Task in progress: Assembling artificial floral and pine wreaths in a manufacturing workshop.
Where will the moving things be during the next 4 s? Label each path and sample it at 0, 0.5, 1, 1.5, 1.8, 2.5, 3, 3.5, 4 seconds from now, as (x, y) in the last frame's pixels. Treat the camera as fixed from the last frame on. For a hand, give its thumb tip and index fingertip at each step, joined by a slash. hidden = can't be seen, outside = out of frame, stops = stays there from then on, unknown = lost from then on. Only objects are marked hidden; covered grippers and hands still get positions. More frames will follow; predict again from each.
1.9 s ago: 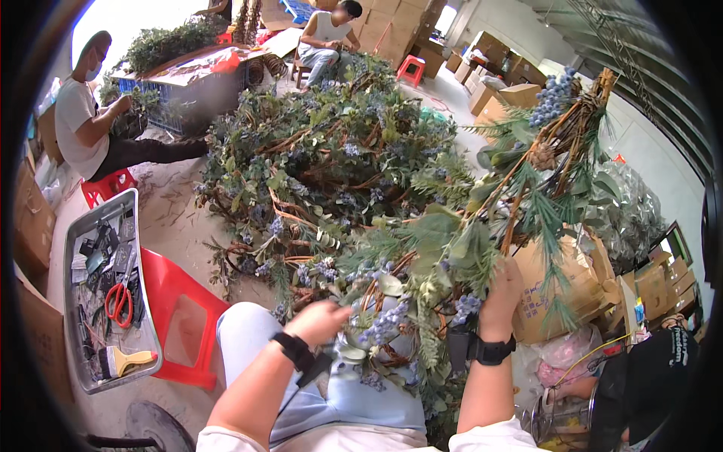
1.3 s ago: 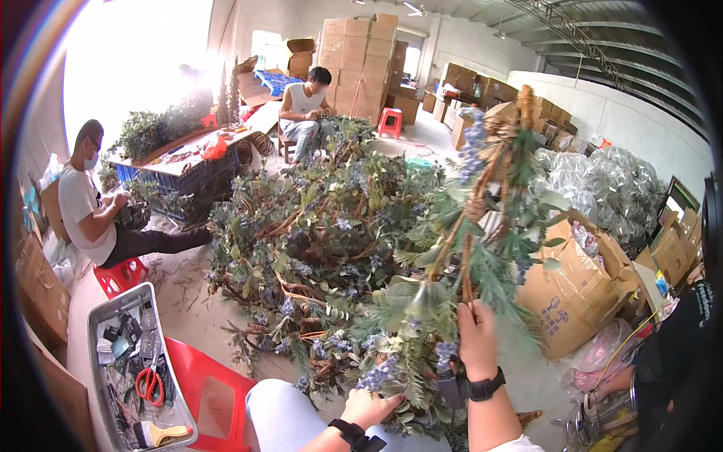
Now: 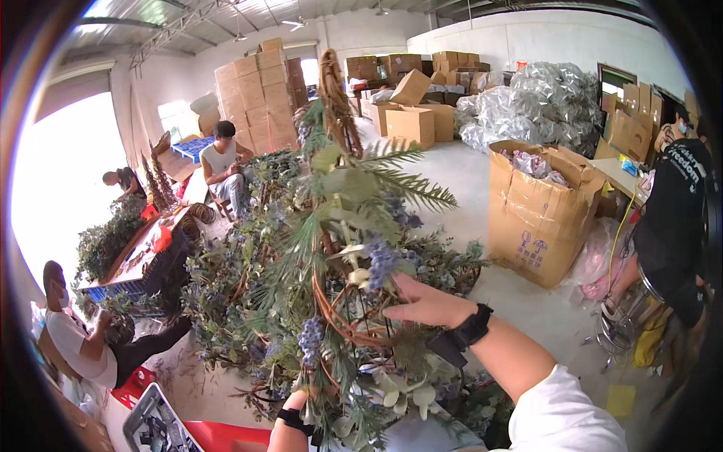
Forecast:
twig cone tree with pine and blue berries: (345, 271) (304, 284) (360, 259) (414, 264) (438, 248) (395, 239) (393, 246) (346, 265) (416, 254)
left hand: (336, 417)/(337, 407) (322, 437)/(319, 421) (386, 390)/(395, 360) (416, 400)/(416, 395) (426, 392)/(425, 387) (404, 359)/(413, 349) (392, 372)/(402, 357) (381, 396)/(381, 389) (415, 391)/(410, 388)
right hand: (381, 311)/(378, 284) (374, 341)/(367, 320) (412, 337)/(410, 325) (445, 354)/(437, 333) (453, 346)/(445, 332) (428, 320)/(424, 311) (422, 333)/(419, 319) (406, 348)/(401, 332) (436, 324)/(427, 319)

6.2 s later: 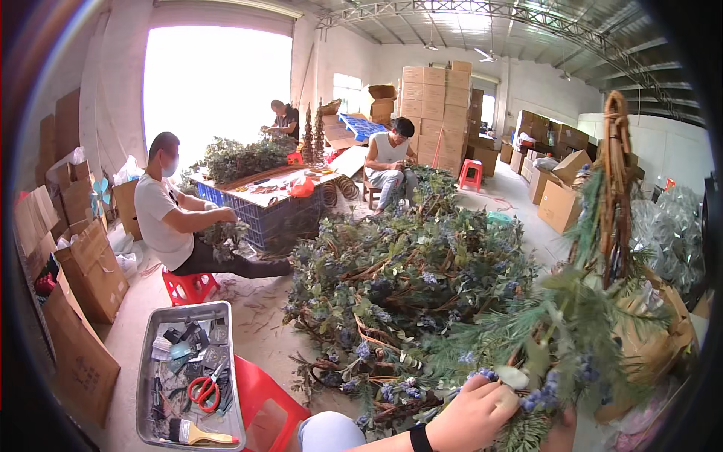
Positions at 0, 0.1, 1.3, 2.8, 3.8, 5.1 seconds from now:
twig cone tree with pine and blue berries: (559, 333) (559, 325) (541, 334) (532, 353) (556, 350) (539, 351)
left hand: (502, 422)/(514, 404) (496, 405)/(503, 392) (497, 451)/(507, 429) (420, 448)/(418, 427) (445, 428)/(444, 427) (442, 434)/(452, 445)
right hand: (544, 406)/(543, 393) (541, 410)/(546, 395) (509, 436)/(520, 411) (532, 405)/(532, 396) (553, 407)/(553, 393) (544, 406)/(542, 391)

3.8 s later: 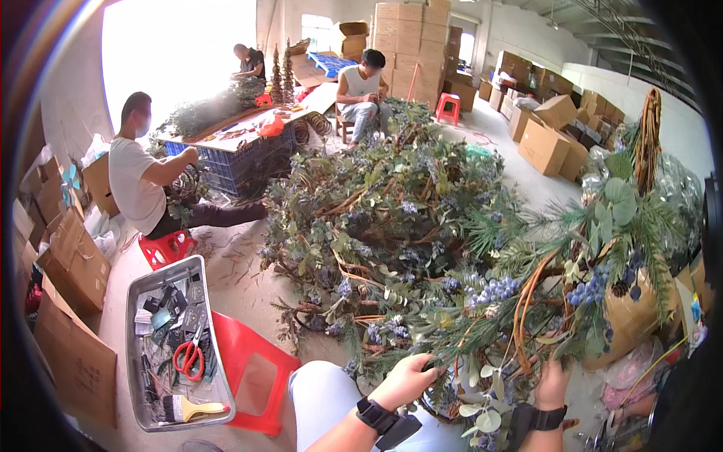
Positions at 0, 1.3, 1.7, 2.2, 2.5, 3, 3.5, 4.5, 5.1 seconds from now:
twig cone tree with pine and blue berries: (554, 288) (535, 288) (543, 289) (545, 286) (533, 267) (497, 258) (483, 262) (493, 269) (492, 272)
left hand: (440, 371)/(440, 371) (438, 378)/(448, 389) (437, 395)/(431, 393) (399, 409)/(389, 408) (401, 412)/(398, 409) (391, 404)/(391, 400) (450, 398)/(473, 364) (470, 385)/(496, 366) (448, 396)/(471, 387)
right hand: (552, 351)/(551, 335) (544, 349)/(540, 332) (549, 349)/(543, 340) (543, 355)/(545, 344) (545, 329)/(544, 327) (525, 257)/(533, 265) (492, 261)/(507, 273) unknown

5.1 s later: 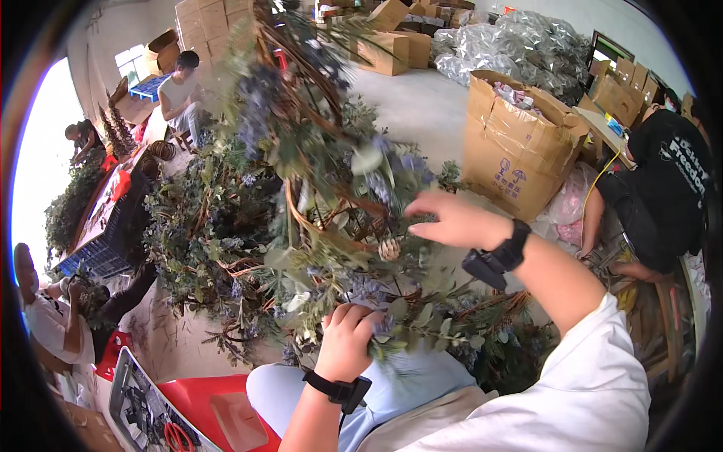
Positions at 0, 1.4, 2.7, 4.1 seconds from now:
twig cone tree with pine and blue berries: (328, 198) (288, 239) (332, 204) (376, 178)
left hand: (366, 339)/(380, 320) (359, 369)/(365, 356) (385, 357)/(375, 342) (401, 357)/(408, 339)
right hand: (412, 235)/(406, 216) (380, 333)/(370, 299) (401, 315)/(403, 301) (416, 307)/(419, 291)

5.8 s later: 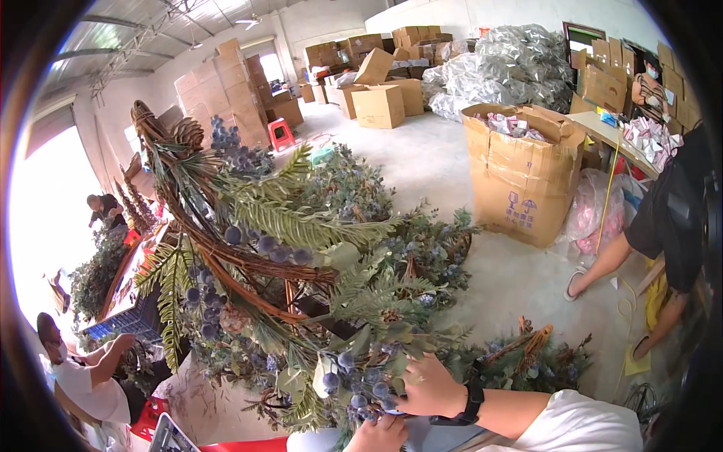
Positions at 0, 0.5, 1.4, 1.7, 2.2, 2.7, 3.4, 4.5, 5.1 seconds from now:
twig cone tree with pine and blue berries: (294, 288) (325, 300) (342, 284) (358, 289) (358, 284) (380, 280) (372, 282) (375, 273) (372, 272)
left hand: (387, 430)/(386, 423) (360, 417)/(354, 413) (419, 425)/(381, 394) (397, 419)/(366, 387) (381, 368)/(352, 361) (402, 365)/(374, 354) (401, 368)/(371, 357) stops
right hand: (389, 398)/(391, 378) (390, 387)/(392, 366) (397, 377)/(394, 360) (414, 367)/(390, 361) (398, 381)/(381, 367) (421, 350)/(416, 342) (426, 390)/(421, 384) (409, 357)/(409, 346) (403, 359)/(404, 348)

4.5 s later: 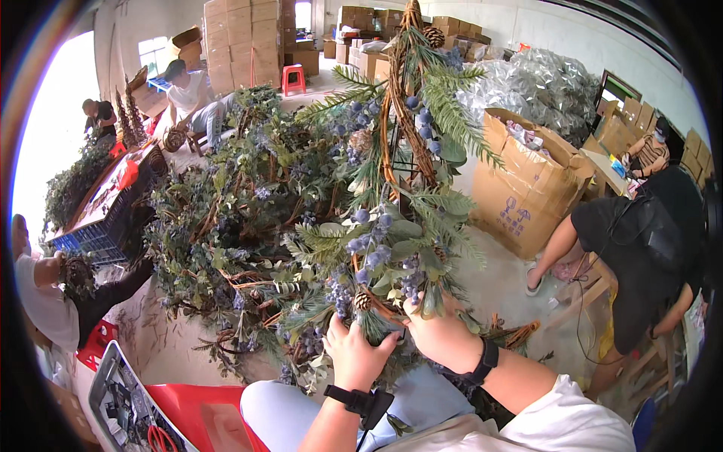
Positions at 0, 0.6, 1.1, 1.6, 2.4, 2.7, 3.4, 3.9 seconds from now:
twig cone tree with pine and blue berries: (390, 226) (387, 224) (383, 243) (382, 252) (318, 239) (445, 164) (545, 410) (510, 400)
left hand: (390, 340)/(361, 314) (396, 339)/(361, 319) (278, 362)/(270, 323) (373, 404)/(361, 355) (366, 391)/(353, 371) (430, 426)/(437, 403) (349, 375)/(362, 347) (309, 398)/(306, 379)
right hand: (407, 323)/(411, 311) (398, 324)/(401, 312) (404, 337)/(409, 322) (429, 311)/(430, 306) (371, 345)/(377, 323) (487, 328)/(487, 308) (539, 424)/(536, 425) (602, 371)/(600, 370)

